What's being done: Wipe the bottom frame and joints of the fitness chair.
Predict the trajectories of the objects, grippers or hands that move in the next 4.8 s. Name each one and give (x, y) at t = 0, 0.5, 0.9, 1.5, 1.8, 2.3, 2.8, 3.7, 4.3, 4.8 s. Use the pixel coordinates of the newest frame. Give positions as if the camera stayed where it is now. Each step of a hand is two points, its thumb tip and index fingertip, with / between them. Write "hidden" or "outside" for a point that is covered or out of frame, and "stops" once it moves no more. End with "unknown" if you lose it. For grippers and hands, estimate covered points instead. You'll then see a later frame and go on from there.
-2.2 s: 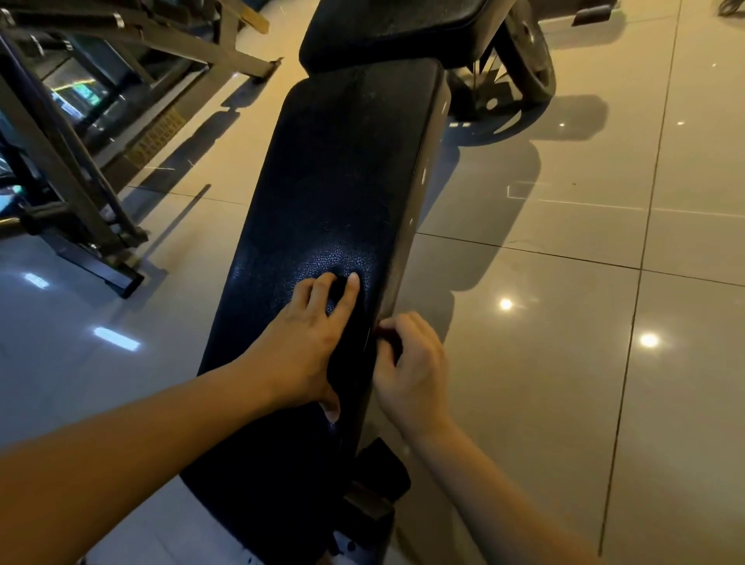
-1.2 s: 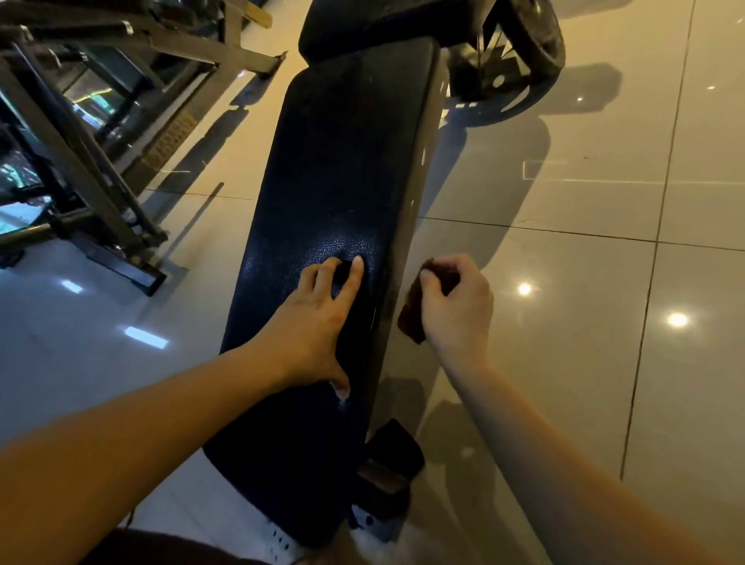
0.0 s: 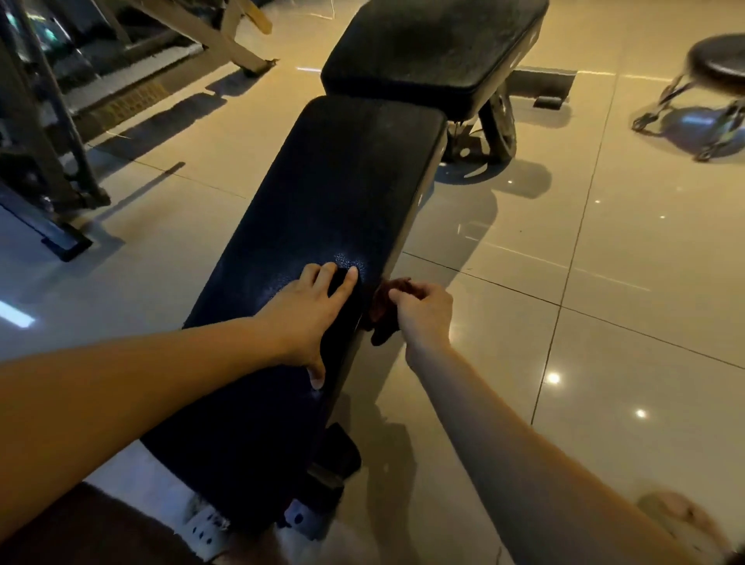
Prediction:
dark red cleaning cloth: (385, 308) (391, 297) (403, 265) (408, 267) (405, 264) (402, 276) (406, 280) (400, 288) (413, 240) (410, 243)
left hand: (331, 383)/(358, 263) (384, 280)/(375, 213) (384, 279)/(369, 202) (388, 275)/(372, 199) (390, 275)/(373, 187) (386, 277)/(378, 194) (386, 277)/(377, 196) (386, 265)/(376, 197) stops
right hand: (393, 289)/(397, 285) (393, 278)/(389, 277) (408, 242)/(405, 245) (406, 242)/(404, 243) (406, 240)/(404, 240) (403, 250)/(402, 249) (404, 258)/(401, 256) (403, 259)/(400, 260) (422, 212)/(417, 215) (417, 218)/(415, 218)

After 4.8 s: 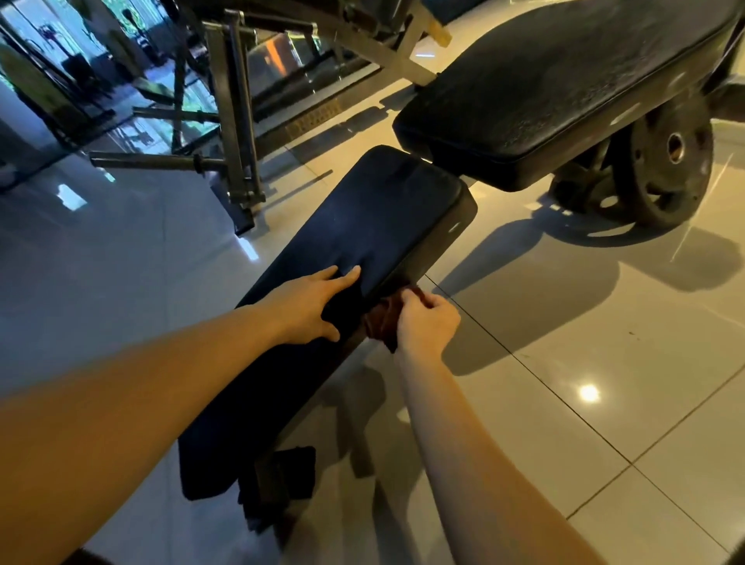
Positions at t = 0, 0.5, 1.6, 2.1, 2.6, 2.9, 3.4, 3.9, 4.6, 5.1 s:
dark red cleaning cloth: (387, 317) (364, 332) (407, 307) (423, 279) (426, 264) (383, 321) (436, 262) (458, 235) (444, 253) (445, 247)
left hand: (340, 334)/(359, 263) (338, 333)/(356, 262) (341, 334)/(359, 262) (342, 339)/(360, 263) (358, 313)/(362, 258) (384, 278)/(388, 217) (389, 277)/(392, 215) stops
right hand: (405, 292)/(404, 292) (383, 306)/(382, 306) (427, 296)/(426, 299) (439, 271)/(454, 274) (441, 241)/(437, 240) (394, 291)/(394, 287) (451, 235)/(450, 234) (466, 226)/(462, 223) (443, 248)/(441, 245) (443, 243)/(439, 240)

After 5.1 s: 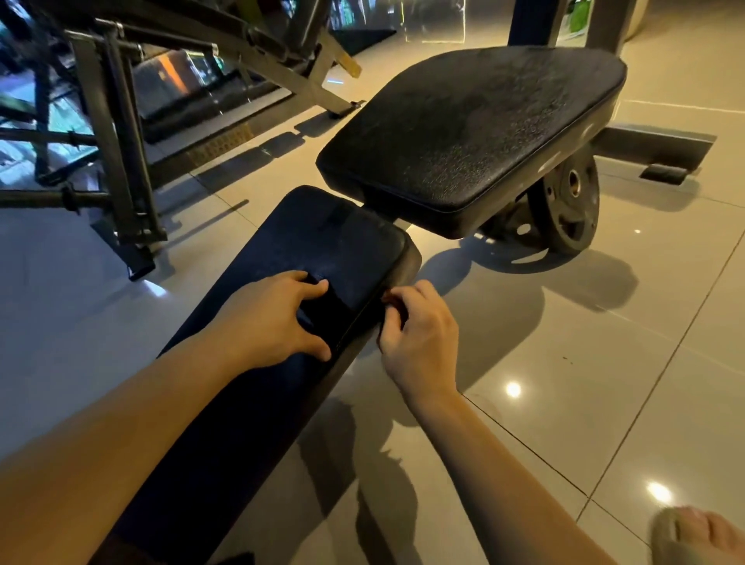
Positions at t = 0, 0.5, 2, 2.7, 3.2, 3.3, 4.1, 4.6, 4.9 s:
dark red cleaning cloth: (393, 308) (406, 288) (375, 357) (409, 274) (365, 368) (404, 315) (383, 313) (423, 261) (445, 287)
left hand: (336, 347)/(331, 271) (335, 349)/(329, 273) (334, 353)/(326, 274) (335, 351)/(325, 277) (332, 352)/(325, 276) (332, 351)/(325, 276) (332, 350)/(324, 277) (334, 353)/(325, 278) (349, 333)/(330, 276)
right hand: (391, 303)/(386, 299) (407, 287)/(402, 288) (387, 312)/(386, 309) (405, 274)/(420, 272) (371, 362)/(381, 354) (407, 319)/(420, 312) (388, 306)/(392, 295) (432, 256)/(436, 242) (459, 271)/(458, 268)

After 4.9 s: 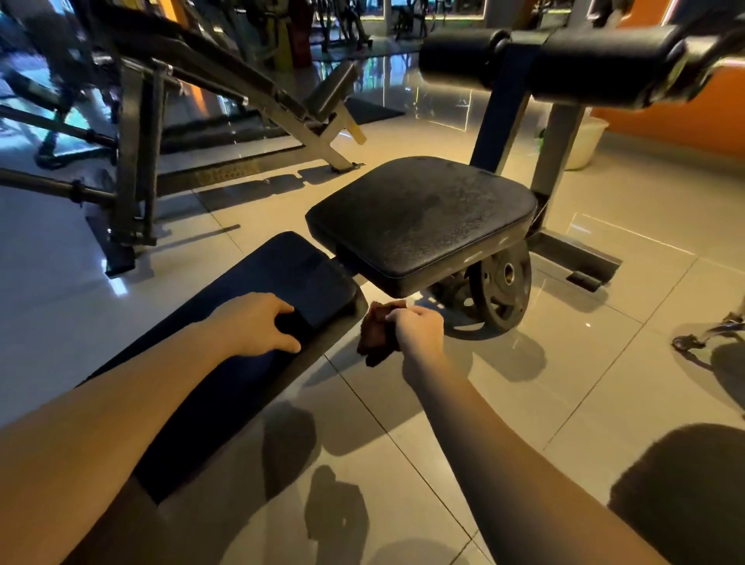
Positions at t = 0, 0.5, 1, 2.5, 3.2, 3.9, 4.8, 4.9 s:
dark red cleaning cloth: (380, 330) (446, 304) (450, 300) (483, 252) (493, 254) (460, 262) (476, 266) (448, 276)
left hand: (300, 350)/(296, 304) (400, 278)/(393, 252) (420, 267)/(414, 234) (419, 267)/(415, 238) stops
right hand: (393, 320)/(391, 317) (456, 291)/(455, 290) (458, 279)/(457, 281) (485, 253)/(483, 251) (500, 251)/(497, 249) (464, 264)/(464, 262) (489, 251)/(486, 256) (455, 260)/(454, 262)

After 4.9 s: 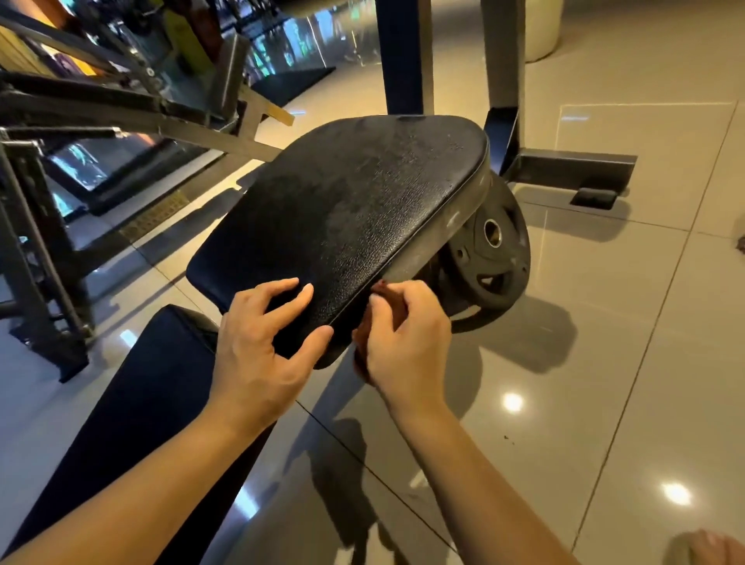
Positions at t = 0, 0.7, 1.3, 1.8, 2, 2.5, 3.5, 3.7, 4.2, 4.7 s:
dark red cleaning cloth: (377, 320) (420, 262) (393, 285) (446, 239) (362, 334) (417, 268) (472, 212) (425, 266) (450, 244) (475, 232)
left hand: (325, 325)/(309, 283) (325, 327)/(311, 285) (325, 322)/(311, 282) (326, 326)/(313, 284) (325, 325)/(310, 284) (370, 282)/(352, 243) (396, 250)/(386, 219) (397, 247)/(384, 216) (395, 251)/(382, 221) (395, 251)/(383, 223)
right hand: (380, 291)/(380, 296) (423, 250)/(421, 252) (404, 269)/(403, 270) (449, 227)/(447, 230) (367, 309)/(368, 313) (428, 239)/(426, 236) (481, 187)/(477, 187) (432, 245)/(427, 242) (458, 211)/(454, 210) (481, 196)/(471, 200)

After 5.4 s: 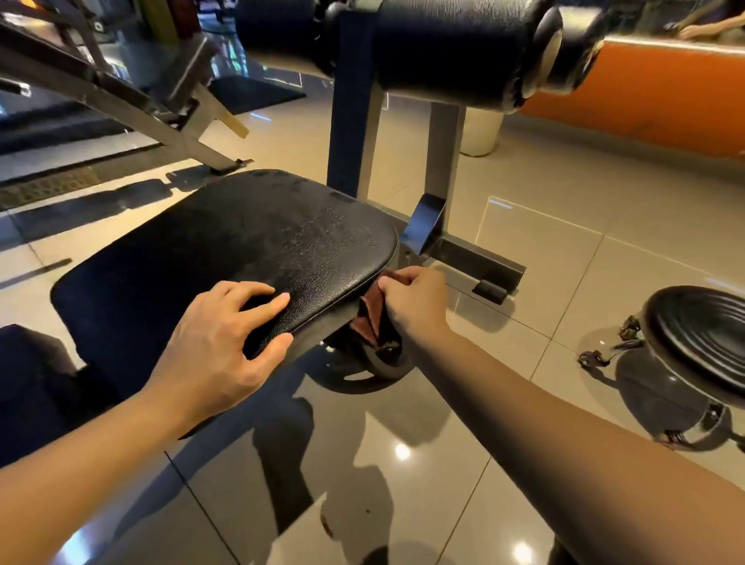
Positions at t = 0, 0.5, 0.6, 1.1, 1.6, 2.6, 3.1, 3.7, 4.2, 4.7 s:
dark red cleaning cloth: (372, 311) (381, 302) (373, 313) (381, 299) (369, 311) (402, 296) (389, 282) (391, 278) (321, 351) (369, 310)
left hand: (288, 335)/(286, 299) (290, 333)/(288, 297) (288, 332)/(287, 298) (290, 333)/(288, 296) (290, 334)/(288, 298) (289, 334)/(286, 297) (289, 333)/(288, 296) (288, 330)/(288, 294) (273, 325)/(282, 300) (271, 323)/(282, 302)
right hand: (388, 276)/(379, 280) (398, 272)/(389, 274) (392, 277)/(384, 279) (398, 272)/(386, 276) (380, 289)/(369, 292) (423, 274)/(421, 273) (393, 275)/(396, 263) (395, 282)/(402, 266) (336, 341)/(333, 337) (351, 285)/(378, 288)

